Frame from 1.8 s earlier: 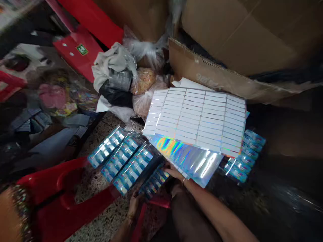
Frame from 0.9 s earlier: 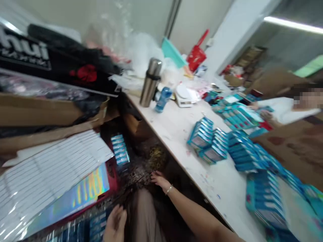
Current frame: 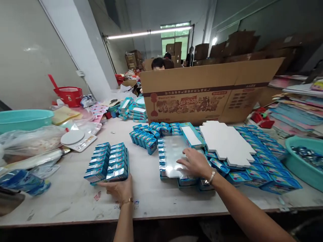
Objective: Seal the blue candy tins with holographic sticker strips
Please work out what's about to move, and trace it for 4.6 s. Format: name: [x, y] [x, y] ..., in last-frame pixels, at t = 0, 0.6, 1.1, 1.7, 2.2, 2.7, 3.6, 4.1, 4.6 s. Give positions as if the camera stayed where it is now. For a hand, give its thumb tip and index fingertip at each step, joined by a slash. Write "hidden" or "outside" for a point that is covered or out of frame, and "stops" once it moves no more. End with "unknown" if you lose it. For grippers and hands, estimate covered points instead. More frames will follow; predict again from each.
tray of blue candy tins: [118, 163] [134, 189] stops
clear plastic sleeve: hidden hidden [178, 156] [152, 238] [112, 240] outside outside outside outside
left hand: [131, 173]/[97, 183] [154, 213]/[116, 227] [153, 237]/[129, 232] [150, 189]/[148, 179] outside outside outside outside/[136, 236] [131, 219]/[135, 226]
right hand: [179, 160]/[182, 156] [181, 157]/[184, 159] [181, 154]/[184, 159] outside/[169, 240] outside [153, 233]/outside [144, 223]/[128, 211] [157, 209]/[157, 212] [149, 202]/[154, 208]

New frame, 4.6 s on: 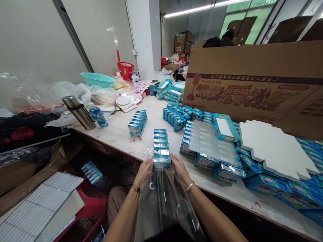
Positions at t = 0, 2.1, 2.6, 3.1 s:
tray of blue candy tins: [161, 149] [160, 130] stops
clear plastic sleeve: [163, 202] [157, 116] [158, 117] [160, 118]
right hand: [170, 155]/[171, 163] [160, 113]/[162, 117] stops

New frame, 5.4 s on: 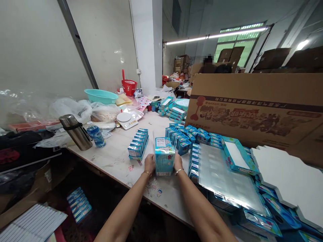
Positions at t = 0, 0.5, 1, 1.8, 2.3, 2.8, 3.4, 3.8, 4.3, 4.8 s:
tray of blue candy tins: [165, 157] [168, 170] [170, 186] [173, 190] [172, 187] [174, 189] outside outside outside hidden
clear plastic sleeve: [165, 153] [168, 170] [173, 195] [175, 196] [175, 196] [175, 195] outside outside outside hidden
right hand: [171, 151]/[170, 152] [173, 152]/[163, 156] [175, 160]/[167, 156] [164, 153]/[164, 161] [198, 188]/[186, 183] [188, 201]/[183, 207] outside outside outside [94, 233]/[97, 230]

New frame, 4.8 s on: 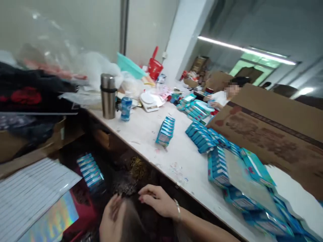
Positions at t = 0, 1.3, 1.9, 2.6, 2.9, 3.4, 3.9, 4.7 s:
tray of blue candy tins: [166, 131] [187, 158] stops
clear plastic sleeve: hidden [242, 175] [283, 174] [210, 200] [198, 192] [177, 197] [186, 205] [176, 213]
right hand: [138, 200]/[135, 198] [239, 179]/[244, 183] [295, 170]/[285, 178] [222, 225]/[219, 210] [206, 213]/[183, 201] [193, 194]/[187, 205] [212, 192]/[204, 208] [184, 241]/[179, 235]

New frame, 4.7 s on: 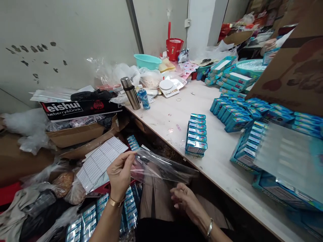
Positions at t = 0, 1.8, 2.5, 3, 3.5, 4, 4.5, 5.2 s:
tray of blue candy tins: [196, 135] [196, 135] [198, 123] [195, 120] [196, 120] [196, 123] [196, 121] [198, 146]
clear plastic sleeve: [163, 168] [195, 185] [204, 92] [201, 92] [201, 99] [197, 118] [197, 118] [200, 147]
left hand: [132, 154]/[135, 154] [191, 141]/[186, 145] [186, 113]/[188, 114] [186, 105]/[188, 107] [189, 109]/[187, 117] [187, 121]/[185, 124] unknown
right hand: [174, 191]/[177, 190] [212, 142]/[210, 150] [212, 108]/[215, 115] unknown

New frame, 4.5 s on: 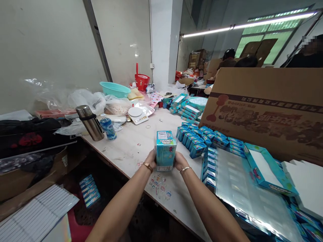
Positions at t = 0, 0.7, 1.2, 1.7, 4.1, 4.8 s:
tray of blue candy tins: [165, 151] [169, 181] [172, 189] [171, 187] hidden hidden
clear plastic sleeve: [165, 149] [170, 187] [173, 193] [172, 195] hidden hidden
right hand: [169, 148]/[167, 154] [165, 151]/[161, 152] [162, 149]/[161, 157] [198, 221]/[196, 223] [140, 220]/[139, 217] [224, 206]/[227, 180]

